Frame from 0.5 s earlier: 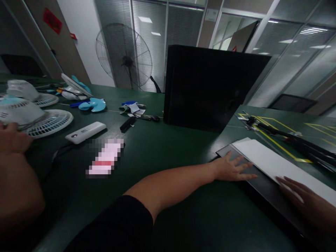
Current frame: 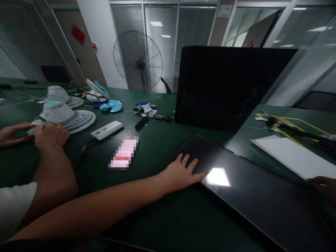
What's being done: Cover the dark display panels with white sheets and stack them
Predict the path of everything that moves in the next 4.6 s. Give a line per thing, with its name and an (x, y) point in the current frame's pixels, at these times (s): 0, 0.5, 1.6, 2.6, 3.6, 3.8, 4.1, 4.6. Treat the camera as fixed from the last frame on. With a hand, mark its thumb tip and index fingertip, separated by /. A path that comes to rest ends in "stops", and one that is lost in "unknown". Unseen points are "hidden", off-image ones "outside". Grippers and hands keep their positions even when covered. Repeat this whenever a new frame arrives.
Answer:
dark flat display panel: (247, 185) (189, 156) (201, 154) stops
greyish translucent film sheet: hidden (223, 154) (203, 153) (203, 153) hidden hidden hidden hidden
translucent white film sheet: hidden hidden hidden (292, 164) (210, 154) (200, 152) stops
left hand: (192, 178)/(207, 173) (168, 164)/(177, 158) (165, 166)/(172, 162) (165, 167)/(175, 156) (166, 166)/(165, 158) (165, 168)/(168, 148) (165, 167)/(167, 151) (166, 167)/(166, 153)

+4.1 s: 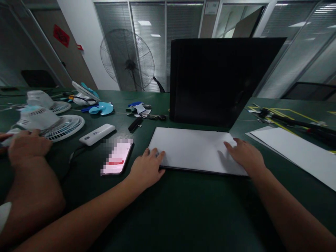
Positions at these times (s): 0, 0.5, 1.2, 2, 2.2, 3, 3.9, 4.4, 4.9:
opaque white sheet: (299, 153) (299, 153) (288, 146) (283, 143) (292, 146) (208, 149) (203, 149) stops
right hand: (228, 142)/(237, 141) (266, 148)/(271, 148) unknown

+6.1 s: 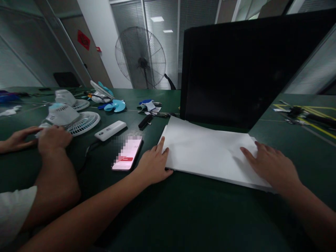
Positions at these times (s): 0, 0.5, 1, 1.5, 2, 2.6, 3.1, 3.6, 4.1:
dark flat display panel: hidden hidden hidden hidden hidden (212, 170) (212, 172) (222, 202) (331, 222)
opaque white sheet: (213, 155) (213, 155) (213, 155) (213, 155) (215, 151) (216, 150) (216, 151) (300, 211) outside
translucent white film sheet: (213, 150) (214, 152) (214, 152) (219, 152) (220, 150) (222, 151) (219, 151) outside outside
left hand: (172, 171)/(169, 149) (172, 170)/(169, 147) (172, 170)/(172, 148) (172, 170)/(172, 149) (175, 166)/(177, 165) (177, 165)/(180, 163) (176, 166)/(178, 164) (194, 186)/(196, 183) (289, 188)/(295, 184)
right hand: (243, 150)/(253, 144) (244, 150)/(251, 145) (236, 152)/(243, 142) (211, 178)/(205, 174) (217, 179)/(210, 175) (220, 173)/(212, 169) (218, 175)/(210, 170) (270, 235)/(251, 226) outside

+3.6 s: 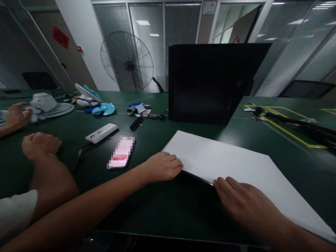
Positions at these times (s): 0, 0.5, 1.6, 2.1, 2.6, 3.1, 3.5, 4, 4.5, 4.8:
dark flat display panel: (202, 181) (275, 185) (192, 154) (193, 148) stops
greyish translucent film sheet: hidden hidden hidden (210, 149) (199, 147) (195, 143) (193, 144) (195, 145) stops
opaque white sheet: (236, 168) (327, 183) (282, 142) (282, 142) (282, 142) (282, 142) (285, 145) (263, 128) (207, 140) (198, 142)
translucent white film sheet: (236, 167) (335, 182) (273, 141) stops
left hand: (180, 170)/(182, 168) (246, 165)/(251, 163) (153, 166)/(167, 157) (162, 158)/(174, 155) (160, 159)/(165, 153) (159, 160)/(168, 151) (160, 159)/(166, 150) (160, 159)/(167, 149) (159, 158)/(163, 143) (158, 159)/(161, 139)
right hand: (230, 193)/(219, 191) (294, 205)/(287, 200) unknown

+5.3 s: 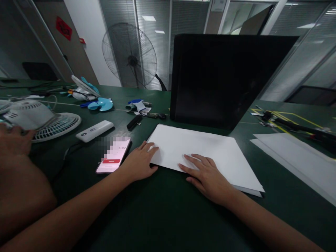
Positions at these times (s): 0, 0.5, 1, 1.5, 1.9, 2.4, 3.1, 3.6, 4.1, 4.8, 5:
translucent white film sheet: (289, 168) (289, 168) (289, 168) (289, 168) (289, 168) (289, 168) (289, 168) outside (216, 157) (203, 150) (199, 152)
translucent white film sheet: (300, 158) (300, 158) (300, 158) (327, 174) (317, 170) (209, 154) (197, 153) (197, 153) (197, 153) hidden hidden
left hand: (156, 167)/(159, 148) (156, 168)/(159, 151) (158, 169)/(159, 154) (158, 169)/(158, 155) (159, 171)/(159, 159) (158, 172)/(157, 145) (159, 171)/(157, 154) (159, 171)/(157, 154) (159, 171)/(163, 146) (159, 172)/(158, 149) (159, 172)/(161, 150)
right hand: (189, 178)/(179, 165) (192, 178)/(179, 165) (229, 146)/(230, 133) (276, 155)/(278, 155) (263, 143)/(267, 145) (195, 170)/(188, 163) (251, 146)/(254, 139) (279, 151)/(280, 153) (190, 174)/(186, 168) (223, 153)/(231, 154) (217, 155)/(226, 158)

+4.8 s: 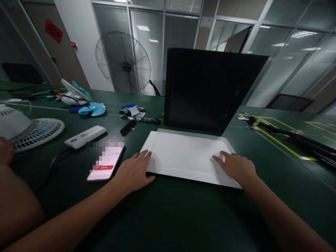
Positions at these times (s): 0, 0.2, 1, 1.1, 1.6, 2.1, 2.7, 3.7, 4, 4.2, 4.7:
dark flat display panel: hidden hidden hidden hidden hidden hidden hidden hidden hidden (228, 206) (273, 193)
translucent white film sheet: (194, 152) (190, 154) (189, 153) (190, 155) (192, 156) (190, 154) (193, 155) (198, 154) (236, 174) (269, 194) (327, 190)
left hand: (154, 176)/(152, 153) (153, 176)/(155, 155) (153, 176)/(157, 157) (153, 176)/(157, 158) (153, 176)/(157, 159) (153, 176)/(157, 159) (154, 176)/(157, 159) (153, 171)/(156, 155) (166, 173)/(175, 163) (185, 183)/(190, 182) (241, 169)/(245, 165)
right hand: (214, 155)/(221, 156) (209, 157)/(217, 160) (224, 154)/(233, 159) (226, 153)/(234, 159) (224, 156)/(233, 161) (199, 175)/(195, 153) (194, 186)/(185, 163) (192, 178)/(188, 175) (219, 199)/(215, 198) (250, 223)/(241, 222) (289, 206)/(276, 196)

